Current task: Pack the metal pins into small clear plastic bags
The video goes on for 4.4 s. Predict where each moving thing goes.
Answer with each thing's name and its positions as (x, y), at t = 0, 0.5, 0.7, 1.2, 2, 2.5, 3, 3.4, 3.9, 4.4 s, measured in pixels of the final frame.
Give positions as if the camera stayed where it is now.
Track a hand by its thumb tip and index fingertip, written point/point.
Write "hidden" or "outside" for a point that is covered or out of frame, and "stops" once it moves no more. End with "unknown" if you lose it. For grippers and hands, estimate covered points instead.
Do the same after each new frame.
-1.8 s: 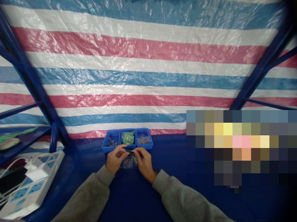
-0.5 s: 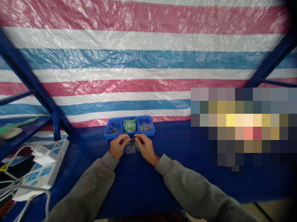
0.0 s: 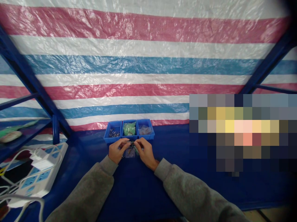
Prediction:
small clear plastic bag: (131, 145) (130, 145) (130, 145) (127, 145) stops
left hand: (129, 144)/(129, 141) (128, 143)/(128, 146) (127, 143)/(128, 145) (124, 141)/(126, 139) (120, 137)/(121, 136) (119, 136)/(120, 134) (119, 136)/(120, 136) stops

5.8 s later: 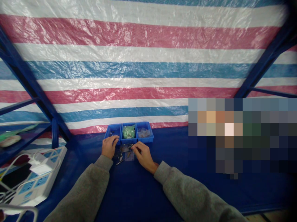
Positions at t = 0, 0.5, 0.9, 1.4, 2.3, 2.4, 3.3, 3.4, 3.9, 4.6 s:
left hand: (118, 139)/(120, 138) (118, 139)/(119, 140) (119, 140)/(120, 139) (119, 140)/(120, 139) (120, 140)/(120, 136) (119, 140)/(120, 137) (125, 167)/(123, 158) (125, 166)/(124, 158) (126, 164)/(125, 158) (126, 167)/(128, 150)
right hand: (134, 147)/(132, 151) (134, 147)/(133, 151) (134, 147)/(133, 151) (134, 147)/(133, 151) (134, 147)/(132, 151) (134, 147)/(132, 151) (135, 147)/(134, 150) (135, 147)/(134, 150) (135, 147)/(133, 150) (138, 156)/(138, 145)

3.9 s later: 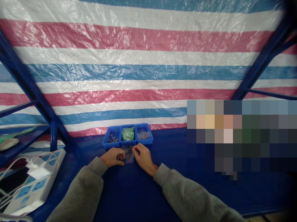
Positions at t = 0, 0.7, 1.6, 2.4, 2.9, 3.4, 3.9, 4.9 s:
left hand: (125, 166)/(124, 160) (126, 170)/(128, 152) (129, 166)/(131, 149) (130, 164)/(132, 150) (130, 163)/(132, 149) (129, 161)/(132, 148) (126, 164)/(128, 148) (129, 159)/(128, 145)
right hand: (134, 149)/(133, 152) (137, 158)/(137, 147) (134, 160)/(134, 148) (133, 162)/(132, 150) (132, 162)/(131, 150) (132, 162)/(131, 149) (135, 161)/(134, 147) (134, 153)/(133, 148)

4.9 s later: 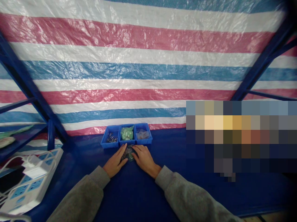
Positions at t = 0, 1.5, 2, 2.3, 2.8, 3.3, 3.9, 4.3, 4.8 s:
left hand: (127, 159)/(127, 145) (125, 154)/(128, 145) (126, 154)/(128, 145) (127, 151)/(130, 146) (128, 143)/(130, 142) (125, 147)/(125, 148) (125, 146)/(122, 141) (123, 146)/(127, 146) (126, 149)/(126, 146)
right hand: (133, 153)/(131, 148) (131, 154)/(128, 152) (130, 152)/(129, 152) (131, 146)/(130, 148) (133, 144)/(132, 144) (131, 147)/(130, 148) (132, 147)/(127, 142) (131, 147)/(129, 147) (130, 150)/(128, 148)

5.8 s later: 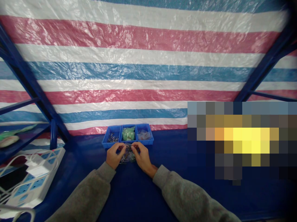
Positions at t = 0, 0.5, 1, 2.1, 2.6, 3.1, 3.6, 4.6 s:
right hand: (133, 148)/(131, 146) (131, 150)/(129, 152) (134, 147)/(131, 150) (132, 147)/(131, 148) (131, 149)/(130, 151) (135, 147)/(131, 140) (133, 148)/(130, 148) (132, 149)/(129, 147)

